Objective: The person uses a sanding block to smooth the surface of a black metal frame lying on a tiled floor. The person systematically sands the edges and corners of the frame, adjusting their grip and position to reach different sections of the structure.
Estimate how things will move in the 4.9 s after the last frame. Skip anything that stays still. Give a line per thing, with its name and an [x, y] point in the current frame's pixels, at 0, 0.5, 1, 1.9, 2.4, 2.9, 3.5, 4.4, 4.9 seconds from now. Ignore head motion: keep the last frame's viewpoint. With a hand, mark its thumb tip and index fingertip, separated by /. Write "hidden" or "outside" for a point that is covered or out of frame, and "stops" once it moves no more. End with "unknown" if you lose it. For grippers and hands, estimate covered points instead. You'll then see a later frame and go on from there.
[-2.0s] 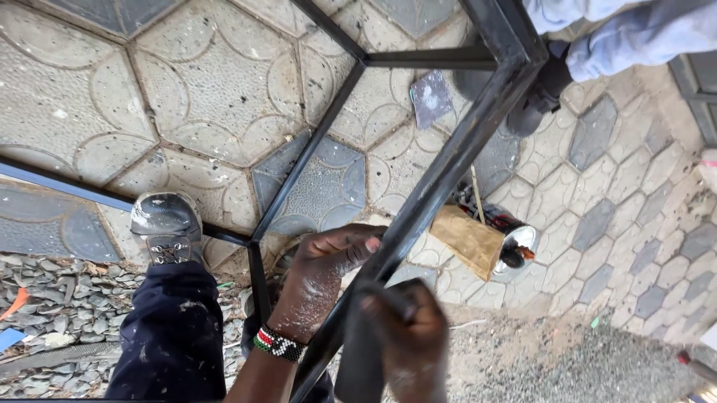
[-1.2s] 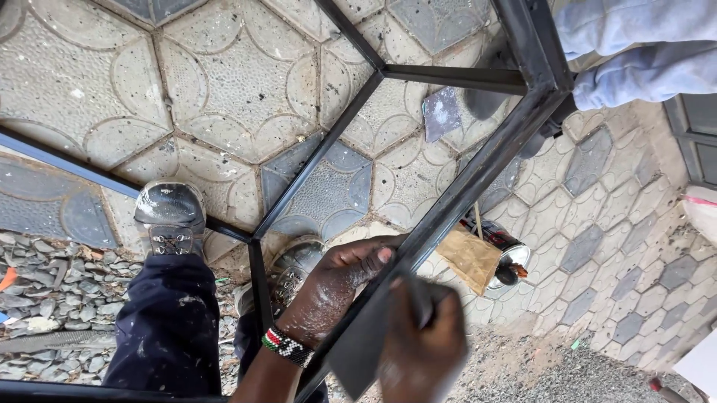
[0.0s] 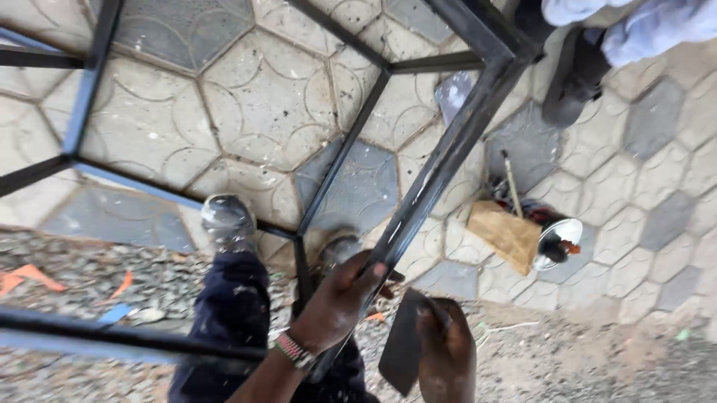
folded dark grey sandpaper: [403, 339] [369, 377] [385, 374] [439, 307] [478, 172] [503, 118] [458, 193] [371, 283] [305, 263]
black metal cube frame: [269, 185] [272, 187] [275, 180] [262, 195] [269, 177] [267, 180] [263, 187] [238, 171] [242, 147]
left hand: [383, 268]/[390, 276] [467, 129]/[444, 161] [400, 201]/[423, 192] [346, 258]/[329, 297] [339, 252]/[348, 292] [338, 254]/[344, 291] [339, 253]/[345, 291] [386, 267]/[386, 243] [309, 226]/[310, 225]
right hand: [423, 310]/[421, 310] [384, 342]/[382, 334] [388, 350]/[387, 334] [465, 271]/[429, 247] [473, 149]/[492, 150] [482, 94]/[508, 93] [449, 171]/[466, 193] [397, 265]/[400, 260] [376, 190]/[444, 153]

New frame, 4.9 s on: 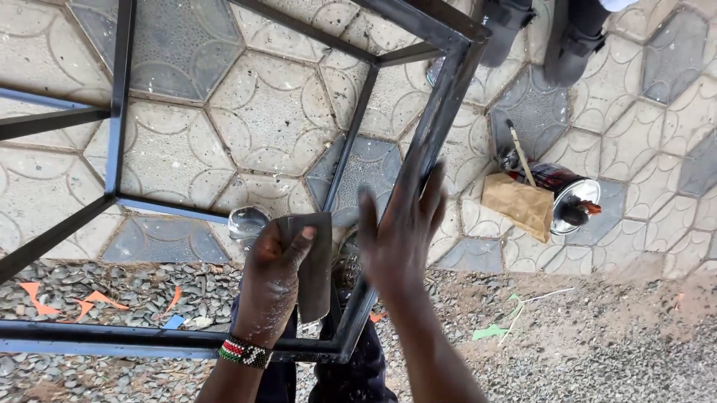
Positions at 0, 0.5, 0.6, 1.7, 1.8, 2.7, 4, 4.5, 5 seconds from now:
folded dark grey sandpaper: [313, 263] [351, 241] [366, 223] [416, 105] [420, 102] [383, 182] [396, 153] [372, 215] [360, 240]
black metal cube frame: [241, 174] [232, 172] [229, 171] [212, 153] [213, 150] [220, 149] [236, 145] [237, 148] [244, 147]
left hand: [311, 230]/[313, 229] [375, 216]/[355, 214] [381, 200]/[363, 202] [432, 108]/[414, 98] [436, 104]/[416, 98] [402, 182]/[374, 179] [419, 159]/[380, 148] [388, 217]/[356, 202] [375, 252]/[340, 238]
right hand: [362, 192]/[417, 150] [427, 228]/[409, 217] [411, 231]/[390, 230] [393, 236]/[386, 225] [392, 231]/[391, 226] [400, 240]/[392, 239] [411, 223]/[394, 223] [404, 231]/[396, 222] [422, 224]/[398, 220]

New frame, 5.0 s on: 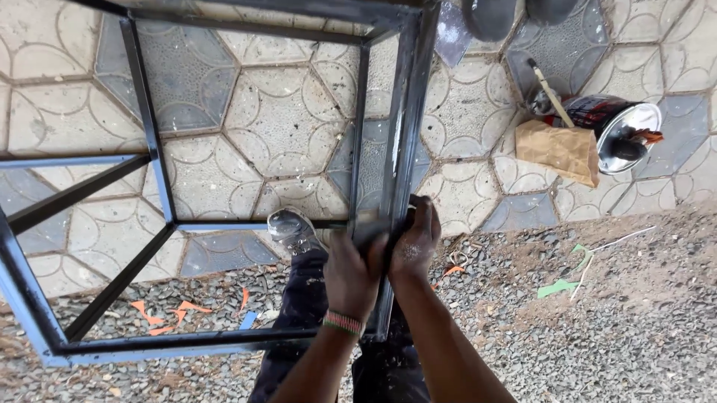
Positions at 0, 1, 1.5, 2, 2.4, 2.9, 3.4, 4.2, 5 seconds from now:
folded dark grey sandpaper: [370, 229] [306, 261] [345, 241] [381, 173] [371, 104] [370, 127] [364, 41] [375, 199] [376, 102]
black metal cube frame: [237, 174] [222, 218] [220, 179] [227, 165] [230, 152] [224, 133] [225, 132] [224, 151] [234, 156]
left hand: [384, 239]/[352, 231] [316, 248]/[297, 245] [383, 245]/[348, 232] [400, 168]/[375, 171] [392, 99]/[364, 95] [390, 126]/[366, 127] [387, 33]/[358, 59] [383, 195]/[376, 197] [385, 96]/[388, 111]
right hand: [428, 202]/[404, 202] [416, 200]/[419, 180] [411, 214]/[419, 205] [422, 213]/[406, 229] [425, 217]/[406, 232] [427, 221]/[408, 231] [431, 220]/[409, 234] [428, 219]/[411, 234] [425, 214]/[408, 228]

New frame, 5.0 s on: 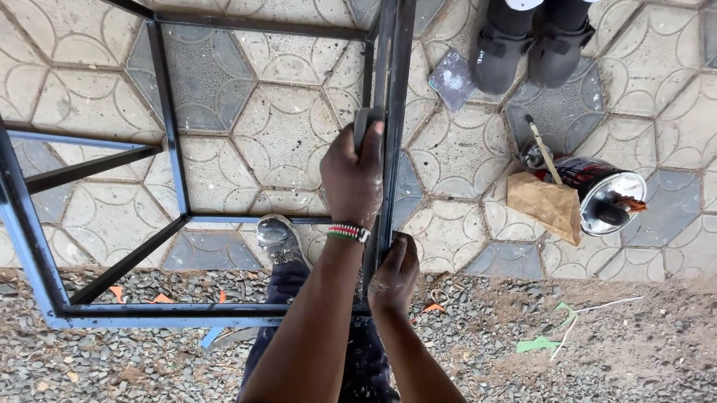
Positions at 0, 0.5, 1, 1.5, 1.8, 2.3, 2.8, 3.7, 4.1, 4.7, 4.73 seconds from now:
folded dark grey sandpaper: [366, 129] [364, 133] [370, 136] [369, 70] [352, 248] [332, 251] [331, 240] stops
black metal cube frame: [230, 154] [227, 154] [225, 153] [225, 155] [219, 155] [218, 165] [210, 175] [216, 178] [217, 177] stops
left hand: [375, 125]/[378, 139] [376, 129]/[372, 146] [382, 134]/[367, 143] [379, 69]/[366, 92] [348, 239]/[348, 228] [331, 267]/[325, 262] [332, 258]/[329, 264] [325, 256]/[322, 245] [325, 256]/[321, 246] [323, 255]/[324, 255] [324, 256]/[323, 254]
right hand: [402, 242]/[385, 253] [401, 243]/[382, 254] [400, 243]/[378, 254] [403, 243]/[383, 252] [403, 243]/[385, 252] [387, 252]/[402, 226] [390, 131]/[440, 113] [331, 52]/[325, 1] [325, 205]/[339, 148] [322, 222]/[352, 181] [320, 204]/[346, 164]

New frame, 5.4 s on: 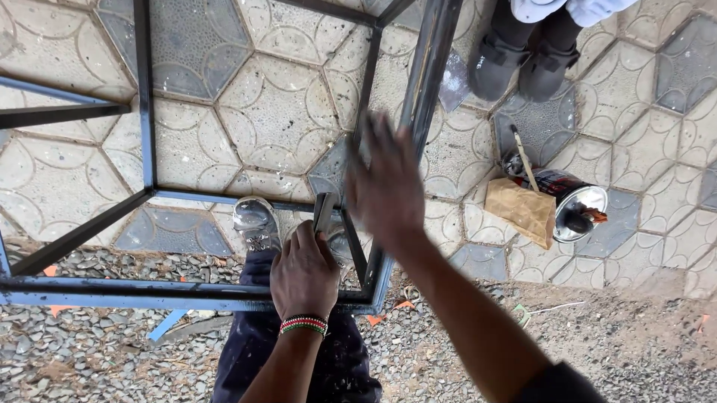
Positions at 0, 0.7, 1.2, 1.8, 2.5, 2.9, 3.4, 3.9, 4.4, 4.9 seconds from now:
folded dark grey sandpaper: [324, 214] [322, 215] [319, 216] [322, 216] [321, 218] [301, 215] [361, 223] [384, 118] [390, 88] [376, 166]
black metal cube frame: [224, 143] [226, 142] [224, 141] [231, 144] [232, 146] [240, 149] [235, 147] [221, 133] [217, 136] [223, 127]
left hand: [320, 238]/[315, 233] [322, 244]/[314, 242] [316, 239]/[312, 241] [317, 240]/[313, 241] [316, 237]/[316, 239] [296, 230]/[289, 223] [367, 230]/[349, 221] [403, 132]/[373, 130] [410, 106]/[378, 102] [385, 175]/[363, 173]
right hand: [345, 164]/[346, 137] [311, 251]/[317, 227] [337, 165]/[336, 163] [337, 92]/[357, 66] [353, 93]/[347, 110] [368, 244]/[374, 232] [410, 234]/[391, 254] [404, 234]/[384, 250] [406, 242]/[391, 261] [408, 242]/[386, 257]

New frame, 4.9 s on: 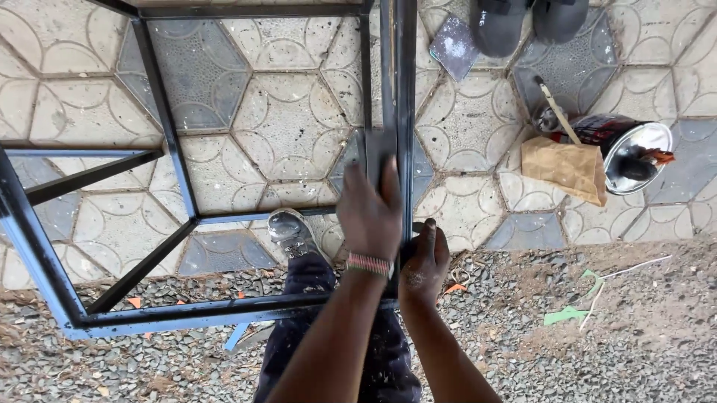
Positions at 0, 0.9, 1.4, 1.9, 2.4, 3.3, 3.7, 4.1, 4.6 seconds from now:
folded dark grey sandpaper: [379, 157] [381, 245] [328, 241] [333, 237] [319, 240] [321, 235] [367, 249] [366, 233] [360, 259]
black metal cube frame: [235, 151] [230, 148] [210, 172] [202, 170] [213, 167] [214, 152] [207, 155] [212, 161] [213, 253]
left hand: [388, 164]/[369, 166] [393, 258]/[373, 246] [333, 251]/[321, 243] [335, 258]/[323, 245] [318, 254]/[308, 239] [327, 247]/[308, 223] [392, 259]/[367, 234] [378, 229]/[367, 220] [378, 262]/[372, 242]
right hand: [432, 226]/[412, 246] [426, 218]/[408, 232] [404, 234]/[404, 226] [373, 226]/[394, 187] [351, 206]/[353, 163] [421, 202]/[406, 181] [404, 198]/[386, 185] [401, 201]/[393, 174] [388, 283]/[384, 268]

